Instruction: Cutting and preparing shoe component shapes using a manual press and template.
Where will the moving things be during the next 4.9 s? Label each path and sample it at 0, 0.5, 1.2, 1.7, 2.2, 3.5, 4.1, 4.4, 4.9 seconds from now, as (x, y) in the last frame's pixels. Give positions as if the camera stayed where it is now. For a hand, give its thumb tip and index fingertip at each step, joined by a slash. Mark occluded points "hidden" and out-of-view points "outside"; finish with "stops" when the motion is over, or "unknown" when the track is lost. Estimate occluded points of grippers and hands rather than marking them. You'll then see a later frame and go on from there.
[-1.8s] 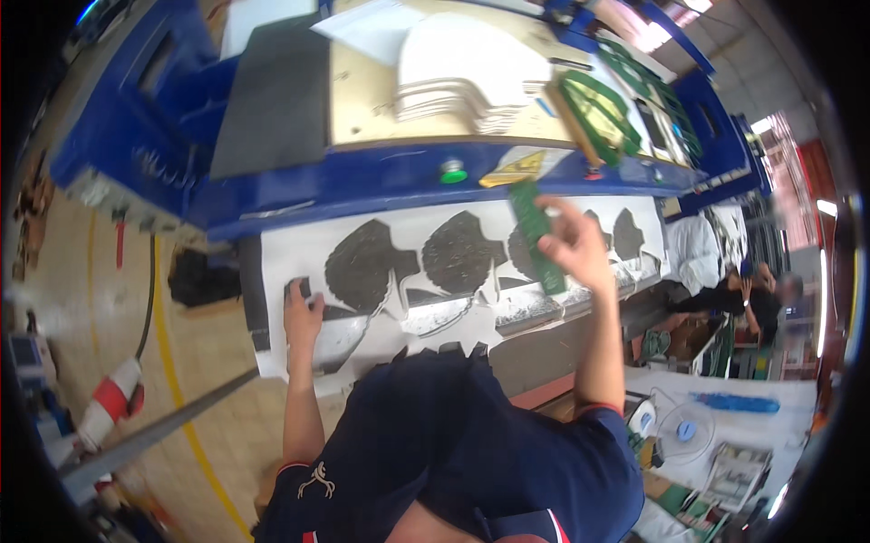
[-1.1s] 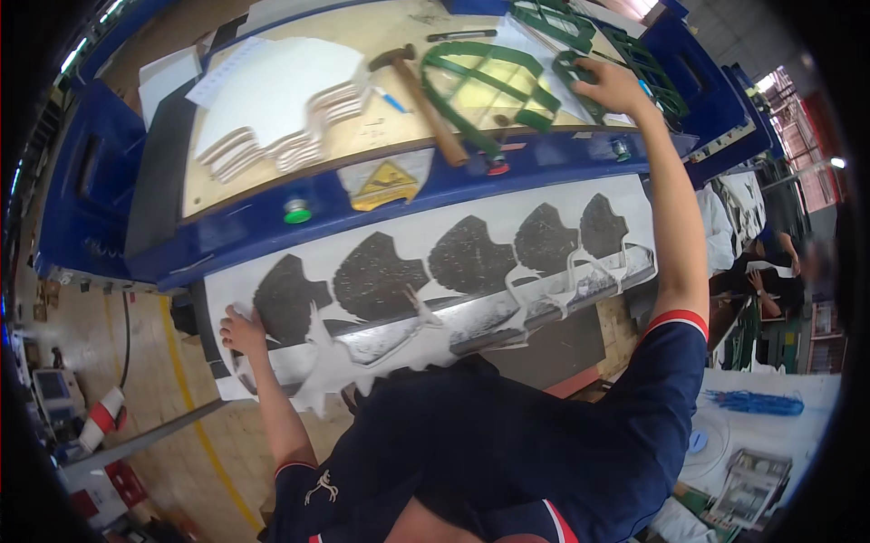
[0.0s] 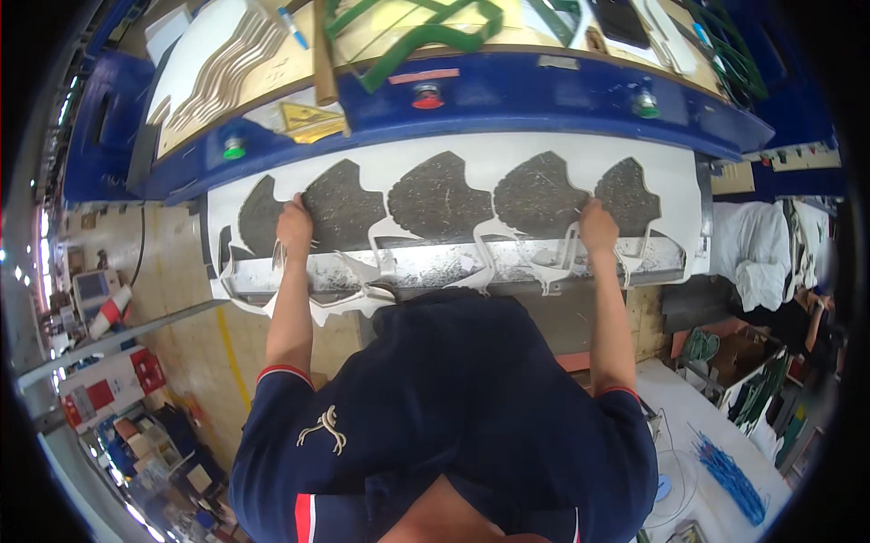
large green shoe-shaped cutting die: (408, 27) (408, 27) (408, 27) (405, 7) outside (267, 197) (260, 193) (253, 194) (251, 193)
white material sheet with cutouts: (455, 210) (439, 221) (418, 212) (404, 209) (368, 205) (320, 208) (321, 213) (317, 215) (312, 216)
left hand: (299, 194)/(296, 210) (304, 230)/(300, 245) (310, 235)/(308, 247) (314, 232)/(311, 243) (321, 230)/(315, 234) (236, 236)/(232, 220) (235, 219)/(230, 221) (234, 219)/(226, 214) (236, 226)/(228, 221)
right hand: (588, 202)/(593, 211) (587, 242)/(593, 249) (584, 241)/(597, 245) outside outside (275, 201)/(280, 207) (266, 191)/(271, 199) (260, 193)/(265, 198) (272, 245)/(262, 229)

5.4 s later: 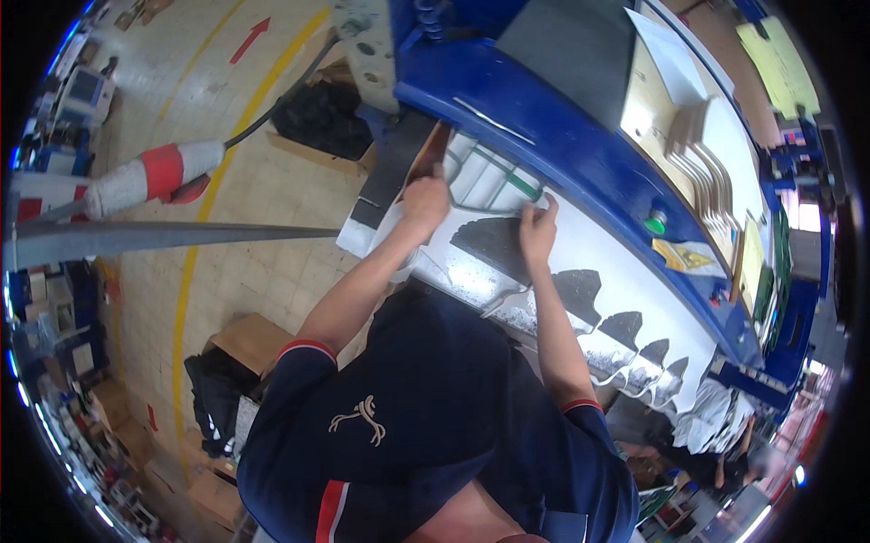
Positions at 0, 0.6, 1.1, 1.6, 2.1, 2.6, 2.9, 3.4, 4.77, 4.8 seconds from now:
large green shoe-shaped cutting die: (491, 181) (493, 178) (494, 179) (493, 181) (499, 181) (508, 179) (502, 185) (494, 180) (484, 181) (484, 181)
left hand: (441, 189)/(435, 169) (450, 175)/(443, 167) (455, 172)/(446, 168) (456, 167)/(444, 158) (462, 172)/(448, 158) (478, 178)/(471, 164) (447, 153)/(437, 132) (451, 168)/(456, 132) (445, 169)/(447, 132) (446, 169)/(447, 132)
right hand: (528, 205)/(545, 195) (537, 204)/(547, 190) (537, 207)/(547, 192) (540, 207)/(550, 193) (540, 208)/(552, 195) (541, 208)/(551, 195) (541, 208)/(553, 198) (520, 220)/(543, 190) (513, 216)/(537, 185) unknown

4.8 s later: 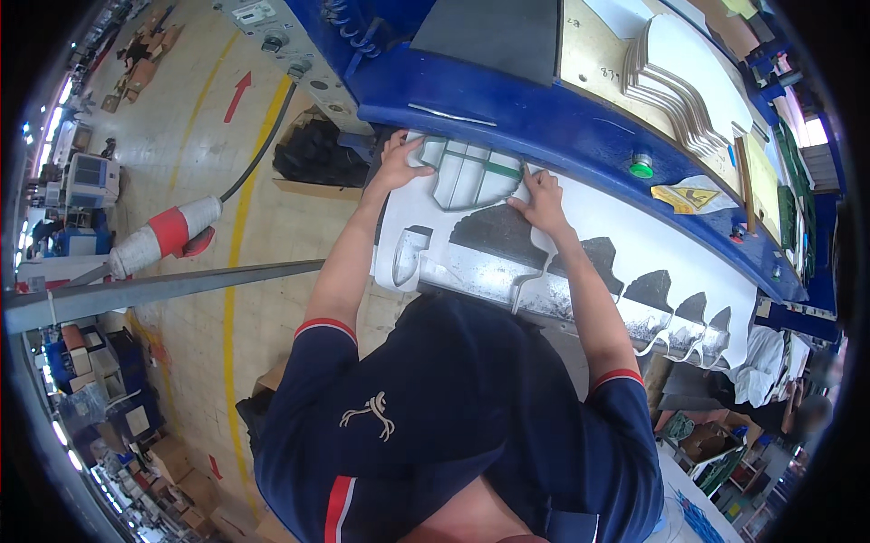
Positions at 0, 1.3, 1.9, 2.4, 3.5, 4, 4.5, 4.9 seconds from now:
large green shoe-shaped cutting die: (473, 175) (470, 176) (471, 175) (470, 174) (472, 173) (467, 157) stops
sliding press table with metal edge: (544, 292) (544, 292) (544, 292) (544, 292) (544, 292) (555, 276) (551, 265) (551, 265)
left hand: (433, 174)/(425, 138) (429, 172)/(421, 137) (430, 172)/(423, 138) (433, 173)/(426, 137) (431, 177)/(421, 146) (470, 260)/(465, 262) (366, 108)/(355, 112) (290, 58)/(289, 49)

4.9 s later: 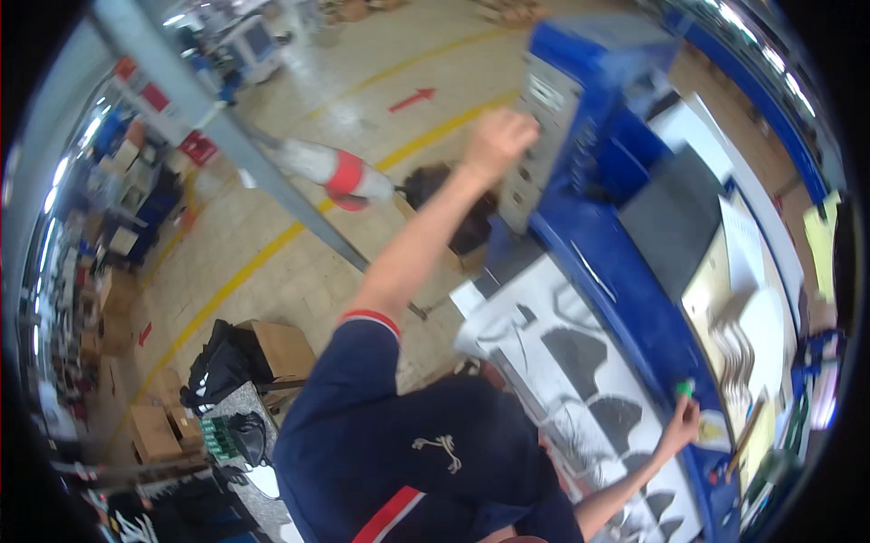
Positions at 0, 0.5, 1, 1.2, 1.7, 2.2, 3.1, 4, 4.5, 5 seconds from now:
large green shoe-shaped cutting die: (576, 307) (576, 307) (576, 307) (576, 307) (576, 307) (576, 307) (576, 307) (559, 314) (563, 315) (565, 319)
sliding press table with metal edge: (564, 421) (562, 430) (580, 410) (591, 406) (607, 416) (602, 413) (530, 438) stops
left hand: (523, 136)/(529, 130) (519, 372)/(518, 370) (538, 362)/(525, 360) (547, 359)/(532, 357) (554, 356)/(547, 353) (549, 359)/(543, 357) (511, 315)/(497, 312) (511, 293)/(512, 295) (535, 286)/(530, 278) (530, 284)/(523, 264)
right hand: (684, 395)/(682, 397) (679, 390)/(678, 393) (679, 387)/(679, 391) (680, 386)/(674, 389) (585, 401)/(590, 399) (558, 410)/(578, 403) (739, 419)/(742, 424) (530, 298)/(563, 290) (545, 299)/(565, 294) (536, 305)/(567, 290)

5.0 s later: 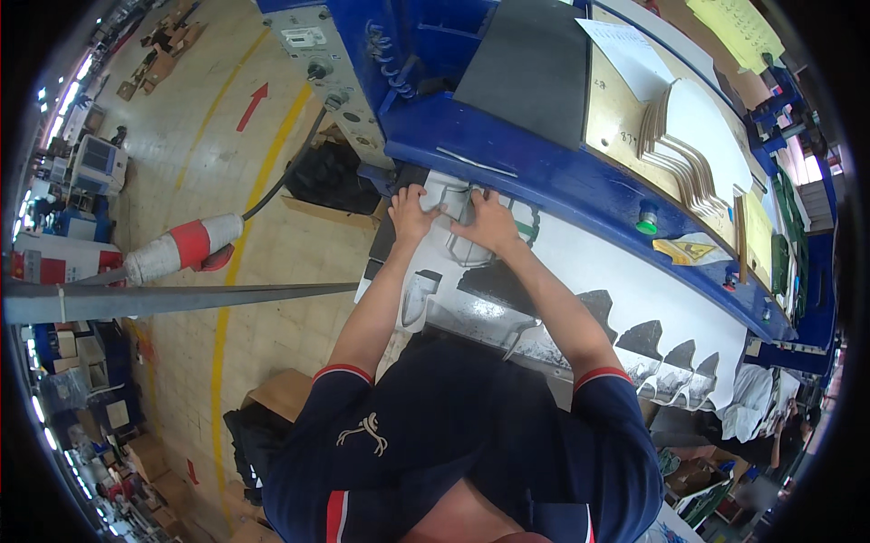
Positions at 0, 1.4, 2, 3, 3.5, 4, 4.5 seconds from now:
large green shoe-shaped cutting die: (489, 224) (595, 312) (595, 312) (592, 307) (563, 261) stops
white cut shoe piece: hidden (490, 228) (512, 322) (448, 246) (441, 243) stops
left hand: (442, 208)/(423, 194) (449, 193)/(452, 183) (436, 194)/(429, 184) (415, 247)/(403, 249) (522, 248)/(527, 220) (527, 248)/(530, 218) unknown
right hand: (455, 227)/(477, 194) (471, 228)/(475, 194) (499, 351)/(508, 341) (596, 319)/(599, 317) (580, 253)/(579, 248) (602, 273)/(605, 265) (603, 274)/(607, 264)

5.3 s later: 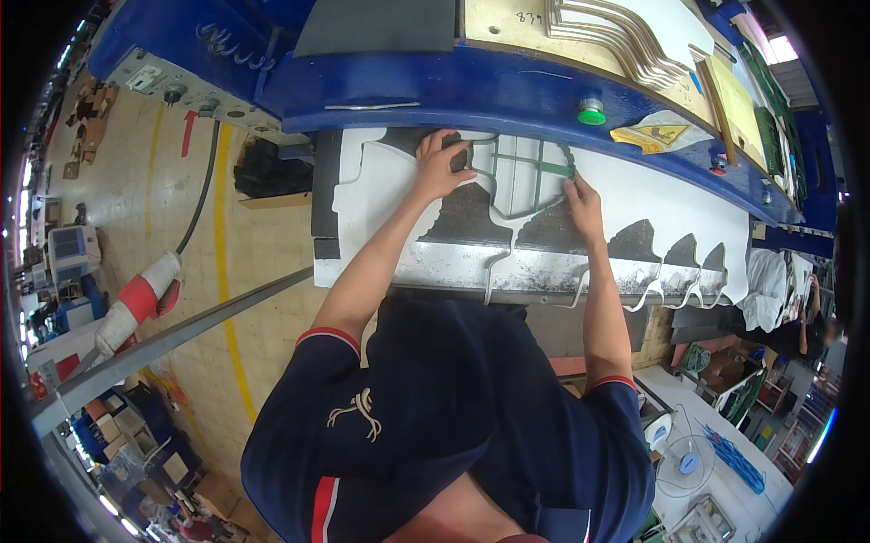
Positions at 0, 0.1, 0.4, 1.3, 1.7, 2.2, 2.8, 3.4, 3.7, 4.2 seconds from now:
large green shoe-shaped cutting die: (522, 175) (521, 175) (522, 176) (550, 183) (550, 183) (550, 183) (550, 183) (550, 183) (550, 183) (534, 183)
white material sheet with cutouts: (544, 220) (544, 220) (544, 220) (544, 220) (567, 217) (563, 219) (569, 228) (584, 228) (587, 230) (597, 226)
left hand: (474, 175)/(469, 144) (474, 175)/(469, 144) (474, 175)/(469, 145) (442, 179)/(435, 179) (468, 220)/(451, 222) (494, 226)/(479, 233) (500, 239)/(491, 246) (492, 245)/(480, 254) (491, 239)/(481, 235) (476, 191)/(467, 168)
right hand: (567, 182)/(570, 169) (567, 182)/(569, 169) (567, 182)/(568, 170) (658, 221)/(662, 218) (691, 252)/(692, 260) (695, 248)/(690, 265) (696, 250)/(693, 262) (693, 250)/(688, 262) (691, 242)/(701, 243) (563, 209)/(572, 167)

